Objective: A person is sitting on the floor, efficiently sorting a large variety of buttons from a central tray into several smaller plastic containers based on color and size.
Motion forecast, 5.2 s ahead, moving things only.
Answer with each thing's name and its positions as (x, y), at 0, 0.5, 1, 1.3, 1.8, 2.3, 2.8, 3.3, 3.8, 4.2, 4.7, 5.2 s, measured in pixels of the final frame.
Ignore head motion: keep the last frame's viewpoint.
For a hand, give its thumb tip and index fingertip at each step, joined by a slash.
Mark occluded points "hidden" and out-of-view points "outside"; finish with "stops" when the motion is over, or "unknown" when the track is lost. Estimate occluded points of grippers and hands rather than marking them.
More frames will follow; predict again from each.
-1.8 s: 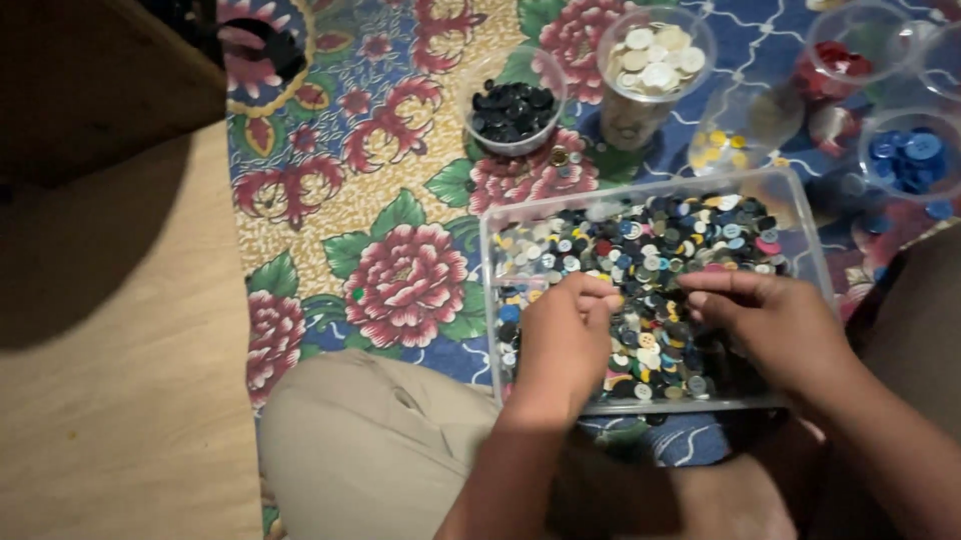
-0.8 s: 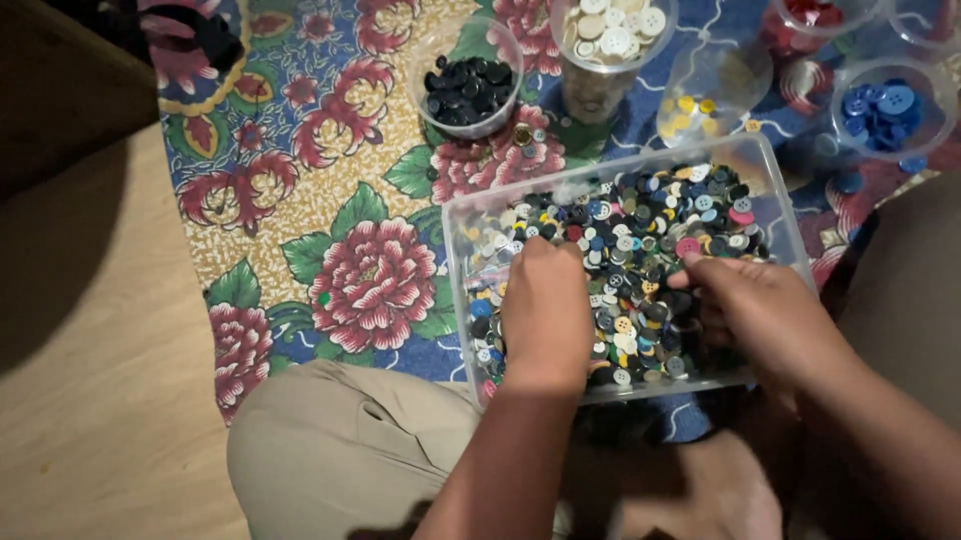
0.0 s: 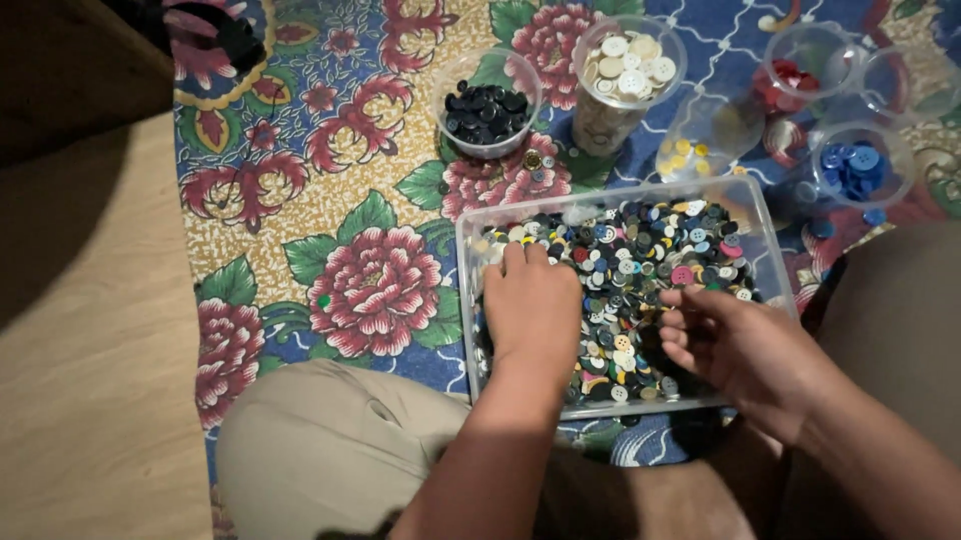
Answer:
yellow buttons: hidden (684, 297) (719, 143) (696, 163) hidden hidden hidden hidden hidden hidden hidden hidden
yellow buttons: hidden hidden hidden hidden hidden hidden hidden hidden hidden (547, 383) (576, 366) (606, 349)
small clear plastic bag: hidden hidden hidden hidden (606, 259) (696, 270) stops
left hand: (553, 286)/(548, 286) (664, 299)/(666, 306) (597, 319)/(575, 272) (562, 355)/(535, 302) (602, 337)/(624, 297) (610, 299)/(534, 280) (584, 277)/(520, 236) (629, 351)/(598, 285) (515, 325)/(522, 325) (528, 339)/(542, 321) (521, 335)/(533, 319) (542, 361)/(550, 346)
right hand: (696, 290)/(664, 300) (694, 276)/(667, 282) (856, 94)/(793, 99) (681, 331)/(671, 294) (664, 345)/(662, 323) (656, 387)/(646, 358) (696, 356)/(672, 328) (676, 371)/(655, 348) (670, 383)/(649, 359) (620, 399)/(595, 383) (566, 384)/(559, 373) (615, 368)/(598, 345)

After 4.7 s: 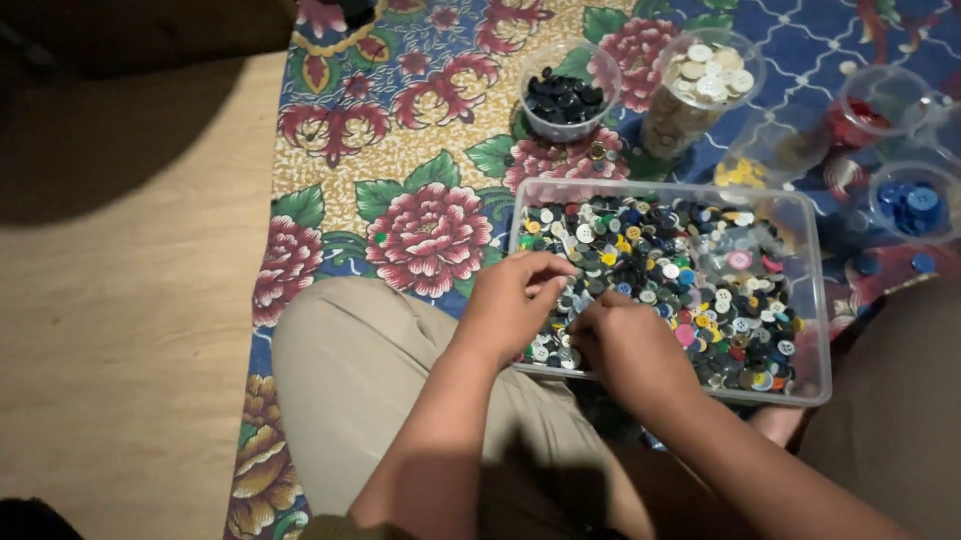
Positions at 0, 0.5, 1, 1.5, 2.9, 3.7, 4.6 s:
yellow buttons: (601, 324) (631, 314) hidden hidden hidden (753, 288) (780, 335)
left hand: (558, 282)/(572, 272) (574, 304)/(582, 297) (669, 332)/(668, 303) (590, 334)/(625, 312) (578, 342)/(579, 344) (623, 330)/(630, 334) (664, 264)/(664, 264)
right hand: (585, 347)/(580, 337) (635, 331)/(623, 313) (689, 311)/(666, 316) (690, 326)/(678, 364) (698, 307)/(698, 286) (768, 280)/(745, 273) (803, 299)/(765, 286)

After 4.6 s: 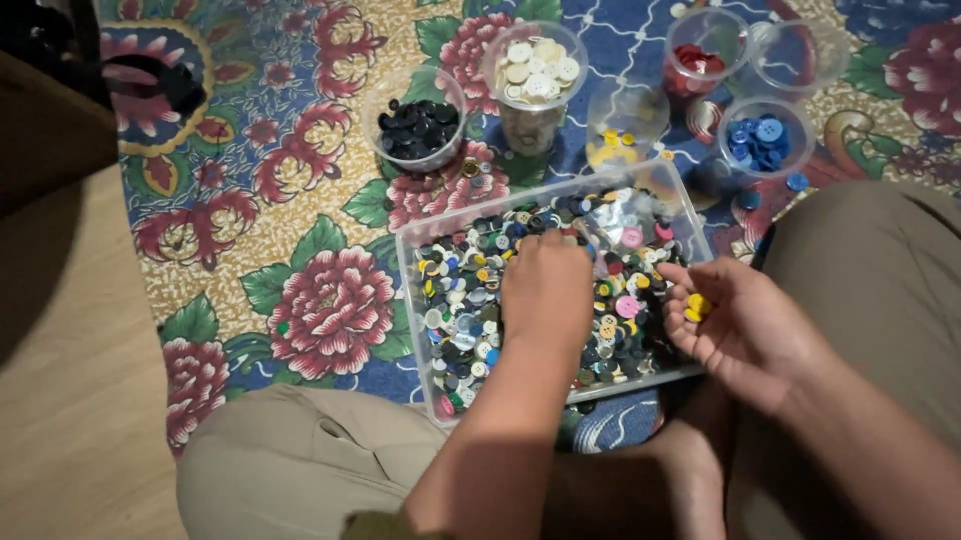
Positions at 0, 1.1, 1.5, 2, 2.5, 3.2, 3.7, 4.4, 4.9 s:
yellow buttons: (695, 307) (610, 147) (621, 143) stops
small clear plastic bag: (620, 218) (620, 218) (620, 218) (552, 283) (536, 330) (609, 343) (553, 369) stops
left hand: (563, 271)/(566, 268) (555, 305)/(530, 266) (541, 349)/(522, 296) (528, 316)/(533, 270) (505, 359)/(516, 311) (596, 365)/(575, 383) (513, 301)/(523, 287) (578, 296)/(576, 291) (579, 310)/(584, 306)
right hand: (701, 271)/(665, 265) (722, 110)/(662, 124) (581, 327)/(571, 292) (588, 321)/(566, 268) (626, 286)/(614, 237) (694, 364)/(647, 372) (715, 299)/(669, 291) (628, 322)/(627, 319) (673, 287)/(642, 289)

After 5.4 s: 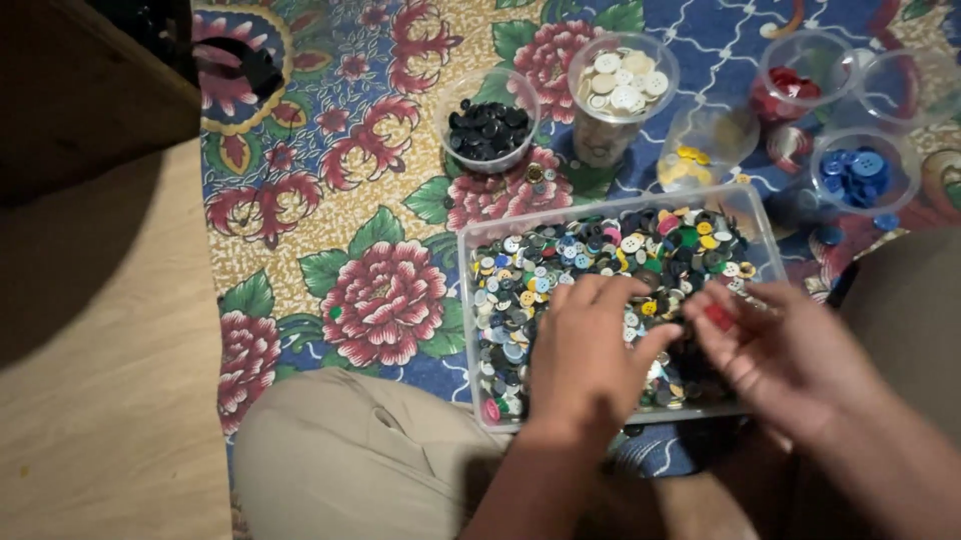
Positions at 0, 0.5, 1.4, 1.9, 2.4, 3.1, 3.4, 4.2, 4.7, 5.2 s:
red buttons: (718, 315) (801, 79) hidden hidden hidden hidden hidden hidden hidden hidden
blue button: hidden hidden hidden hidden hidden hidden (661, 242) (845, 210) hidden hidden
left hand: (667, 333)/(645, 294) (687, 327)/(675, 284) (587, 344)/(581, 310) (556, 340)/(548, 306) (589, 333)/(558, 262) (592, 286)/(578, 238) (608, 322)/(586, 259) (659, 392)/(653, 331) (637, 386)/(636, 332) (572, 377)/(581, 335)
right hand: (756, 293)/(722, 287) (937, 56)/(855, 64) (705, 297)/(683, 263) (717, 351)/(653, 321) (673, 355)/(610, 315) (668, 316)/(611, 283) (661, 260)/(673, 238) (856, 208)/(820, 202) (772, 307)/(749, 282) (701, 371)/(647, 309)

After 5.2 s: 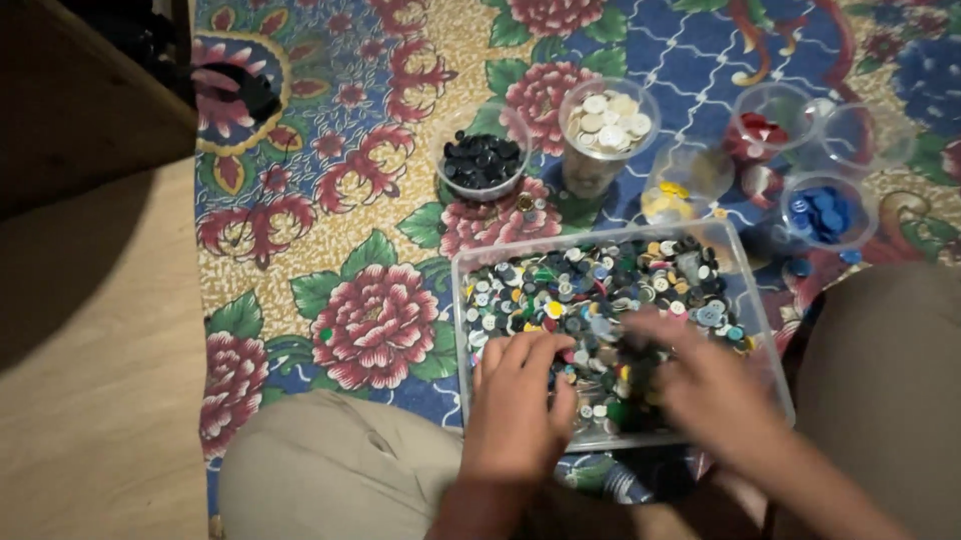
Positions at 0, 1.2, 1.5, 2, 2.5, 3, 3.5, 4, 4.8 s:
left hand: (562, 387)/(570, 348) (564, 303)/(523, 268) (556, 341)/(555, 305) (562, 377)/(571, 344) (555, 328)/(554, 304) (561, 286)/(563, 263) (545, 293)/(545, 282) (584, 334)/(562, 331) (579, 388)/(580, 367)
right hand: (680, 384)/(630, 325) (759, 292)/(713, 248) (711, 348)/(679, 305) (685, 319)/(659, 279) (669, 375)/(628, 347) (693, 321)/(688, 303) (666, 311)/(675, 300) (728, 307)/(716, 276) (730, 346)/(707, 326)

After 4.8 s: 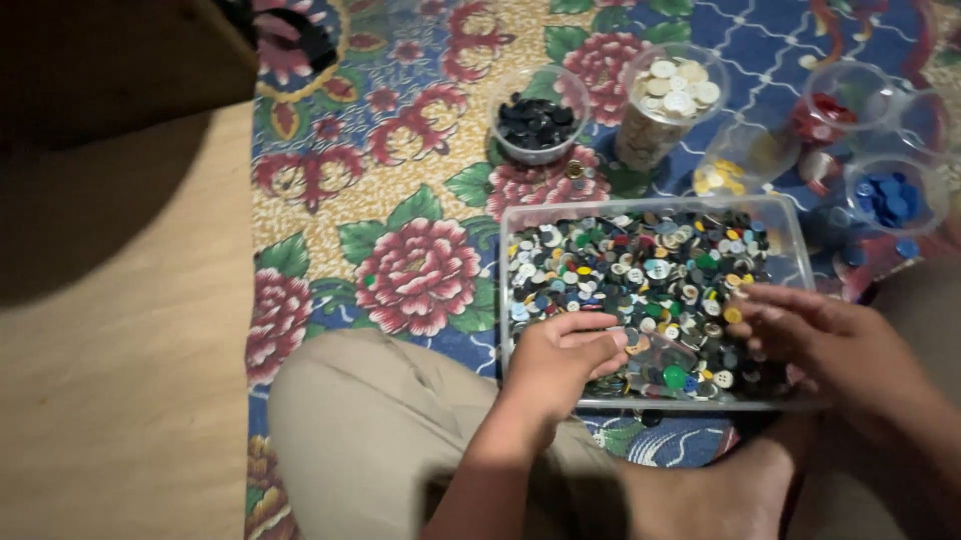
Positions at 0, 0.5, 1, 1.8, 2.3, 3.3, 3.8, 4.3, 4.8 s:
yellow buttons: (733, 314) (722, 285) (749, 284) (752, 293) (754, 298) (781, 167) (732, 169) stops
left hand: (613, 343)/(614, 326) (586, 344)/(582, 327) (580, 293)/(579, 273) (583, 288)/(574, 273) (656, 296)/(656, 285) (641, 284)/(637, 253) (603, 311)/(600, 276) (597, 327)/(594, 286) (594, 329)/(600, 296)
right hand: (772, 317)/(748, 298) (724, 309)/(733, 285) (745, 294)/(740, 287) (750, 283)/(759, 277) (773, 306)/(748, 309) (864, 142)/(782, 155) (733, 291)/(725, 274) (722, 273)/(712, 238) (737, 297)/(738, 268)

